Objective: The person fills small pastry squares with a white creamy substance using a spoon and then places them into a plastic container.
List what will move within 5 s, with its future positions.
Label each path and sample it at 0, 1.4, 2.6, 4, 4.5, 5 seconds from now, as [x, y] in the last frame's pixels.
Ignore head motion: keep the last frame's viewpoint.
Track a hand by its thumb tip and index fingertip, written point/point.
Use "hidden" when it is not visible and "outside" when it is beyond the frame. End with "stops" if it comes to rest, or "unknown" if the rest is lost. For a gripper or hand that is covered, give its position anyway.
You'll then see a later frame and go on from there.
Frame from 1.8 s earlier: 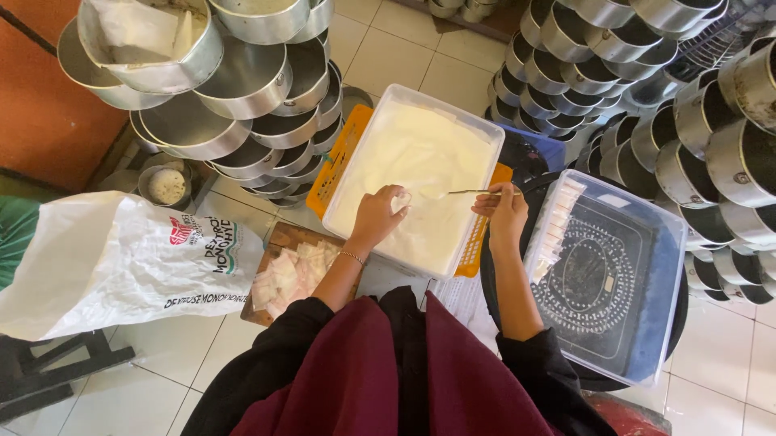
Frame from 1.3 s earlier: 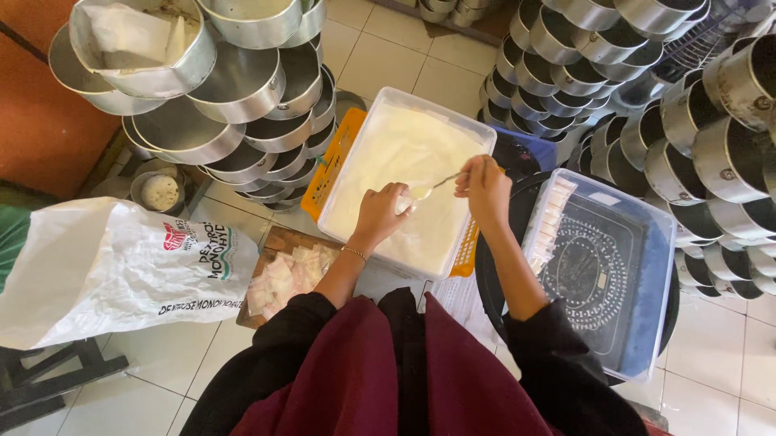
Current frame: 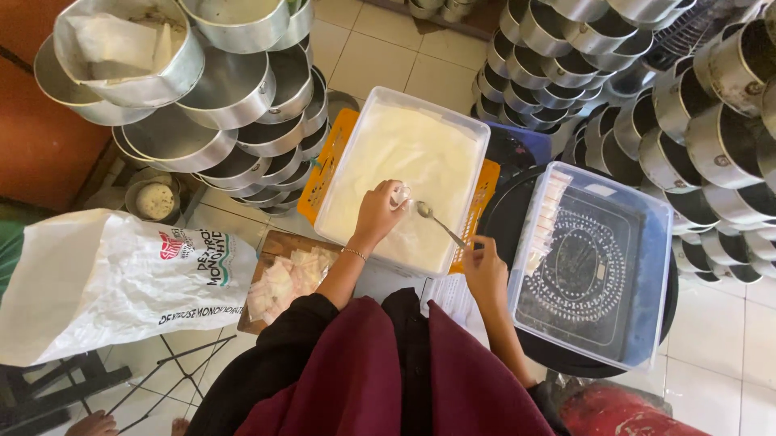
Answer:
small clear plastic pouch: [399, 197] [410, 202] [419, 209] [424, 214] stops
left hand: [408, 202]/[402, 187] [406, 195]/[405, 195] [418, 204]/[417, 202] stops
right hand: [468, 247]/[474, 241] [426, 199]/[427, 195] [430, 203]/[431, 202] [437, 206]/[436, 207] [432, 209]/[437, 207] [431, 212]/[437, 210]

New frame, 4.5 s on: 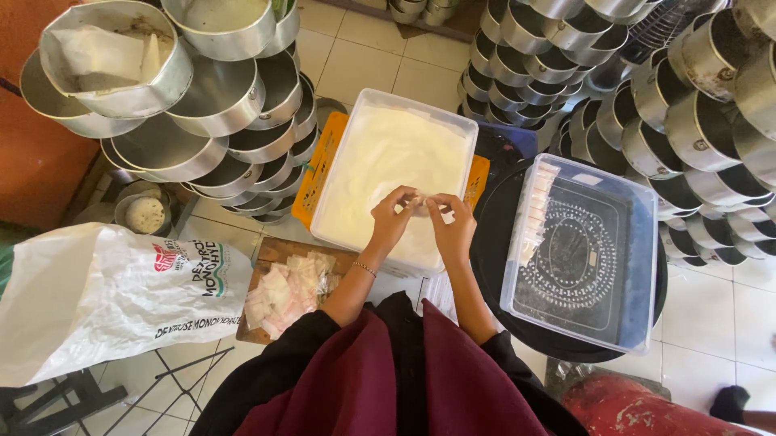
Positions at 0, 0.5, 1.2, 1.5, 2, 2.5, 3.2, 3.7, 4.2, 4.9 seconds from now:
small clear plastic pouch: [422, 203] [423, 204] [423, 205] [423, 206] [423, 208] [423, 207] [424, 205] [426, 207] [488, 220] [526, 253]
left hand: [418, 200]/[416, 195] [419, 202]/[417, 197] [419, 203]/[419, 204] [417, 204]/[420, 204] [417, 202]/[416, 201] [418, 205]/[417, 204] [420, 201]/[419, 200] [418, 199]/[418, 199] [488, 215]/[484, 217] [536, 247]/[532, 241]
right hand: [429, 201]/[434, 200] [429, 204]/[435, 202] [428, 205]/[432, 203] [429, 207]/[430, 204] [441, 204]/[435, 201] [432, 205]/[434, 203] [433, 202]/[436, 201] [438, 201]/[439, 202] [507, 214]/[504, 213] [546, 249]/[545, 248]

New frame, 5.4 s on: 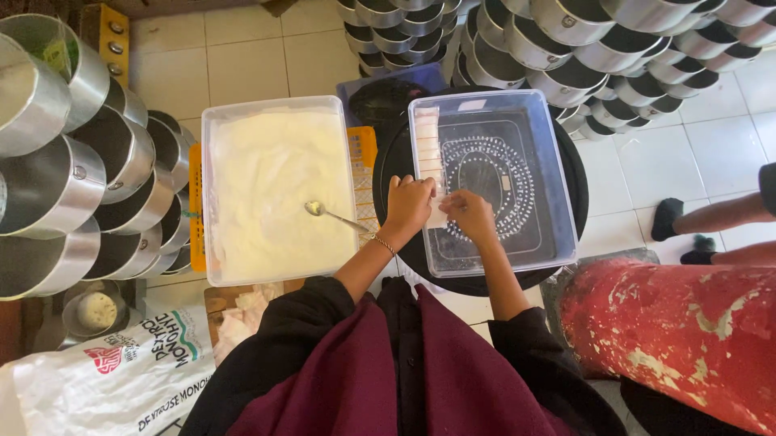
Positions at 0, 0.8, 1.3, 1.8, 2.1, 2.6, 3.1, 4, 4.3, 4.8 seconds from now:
small clear plastic pouch: hidden hidden hidden hidden hidden [259, 326] [248, 320] [160, 299] [223, 229] [276, 216]
left hand: [427, 196]/[430, 197] [399, 186]/[398, 180] [128, 315]/[124, 311] [200, 352]/[198, 349] [256, 337]/[259, 333] [269, 325]/[271, 326] [259, 320]/[259, 320] [159, 301]/[155, 300] [220, 230]/[219, 228] [274, 216]/[274, 216]
right hand: [443, 206]/[447, 200] [435, 168]/[440, 167] [218, 284]/[220, 281] [246, 327]/[251, 326] [273, 316]/[273, 310] [244, 326]/[238, 311] [238, 320]/[241, 315] [168, 303]/[162, 290] [229, 234]/[228, 224] [278, 221]/[278, 212]

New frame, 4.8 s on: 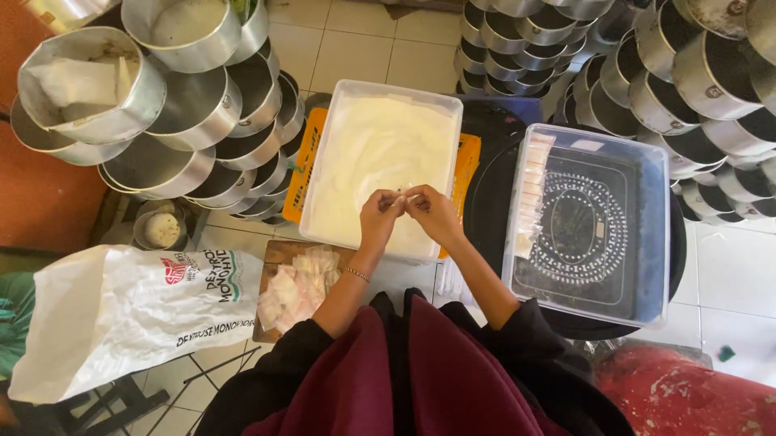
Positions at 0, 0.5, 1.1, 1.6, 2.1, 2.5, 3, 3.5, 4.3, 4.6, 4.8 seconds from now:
left hand: [402, 198]/[399, 197] [404, 201]/[401, 198] [406, 200]/[404, 196] [405, 200]/[401, 187] [406, 199]/[404, 198] [408, 201]/[404, 204] [408, 205]/[407, 206] [408, 205]/[403, 203] [408, 204]/[401, 203] [410, 210]/[401, 194] [419, 223]/[414, 181]
right hand: [406, 204]/[407, 195] [411, 205]/[414, 202] [416, 206]/[416, 201] [411, 206]/[413, 193] [407, 210]/[410, 197] [414, 207]/[416, 201] [418, 205]/[416, 202] [409, 213]/[411, 201] [415, 202]/[419, 201] [420, 200]/[424, 198] [420, 196]/[424, 194]

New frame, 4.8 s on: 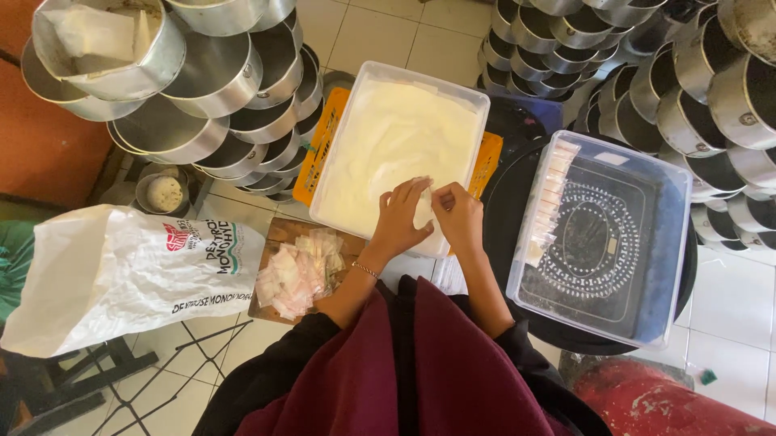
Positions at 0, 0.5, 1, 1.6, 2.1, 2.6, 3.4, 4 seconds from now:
metal spoon: hidden hidden hidden hidden hidden hidden [442, 208] [427, 190]
small clear plastic pouch: [427, 202] [425, 201] [420, 201] [414, 204] [413, 203] [411, 198] [391, 188] [365, 184]
left hand: [431, 224]/[430, 182] [429, 213]/[427, 189] [427, 210]/[423, 187] [420, 216]/[418, 190] [420, 212]/[418, 190] [419, 210]/[418, 191] [402, 194]/[396, 176] [379, 188]/[367, 170]
right hand: [434, 197]/[438, 195] [433, 197]/[436, 193] [420, 207]/[425, 199] [424, 204]/[417, 195] [419, 203]/[420, 198] [425, 198]/[424, 198] [461, 222]/[468, 216] [438, 186]/[428, 186]

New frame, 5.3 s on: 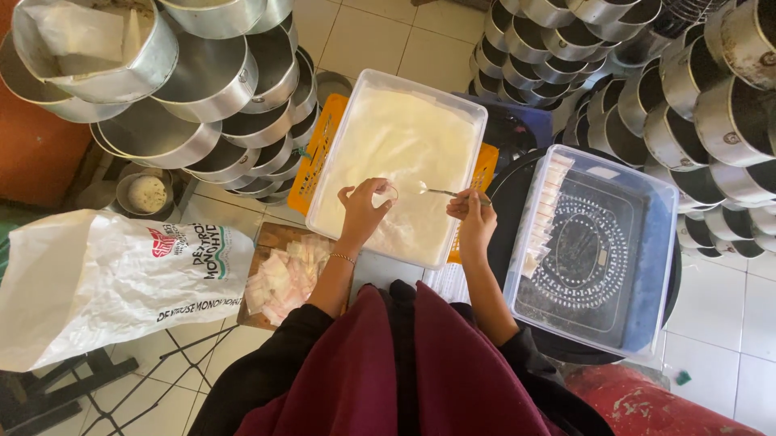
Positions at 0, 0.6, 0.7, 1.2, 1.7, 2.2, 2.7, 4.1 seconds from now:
metal spoon: [449, 193] [454, 191] [452, 190] [442, 188] [425, 179] [409, 183] [409, 185] [425, 172]
small clear plastic pouch: [384, 195] [385, 196] [385, 195] [387, 195] [400, 193] [403, 191] [405, 191] [392, 190]
left hand: [394, 204]/[387, 184] [393, 204]/[387, 184] [394, 203]/[389, 186] [396, 203]/[390, 186] [403, 206]/[400, 187] [409, 203]/[404, 179] [412, 204]/[406, 179] [402, 198]/[390, 178]
right hand: [475, 193]/[461, 197] [484, 189]/[469, 194] [485, 187]/[470, 193] [473, 179]/[458, 188] [439, 163]/[433, 177] [414, 166]/[413, 175] [409, 167]/[411, 169] [439, 159]/[433, 169]

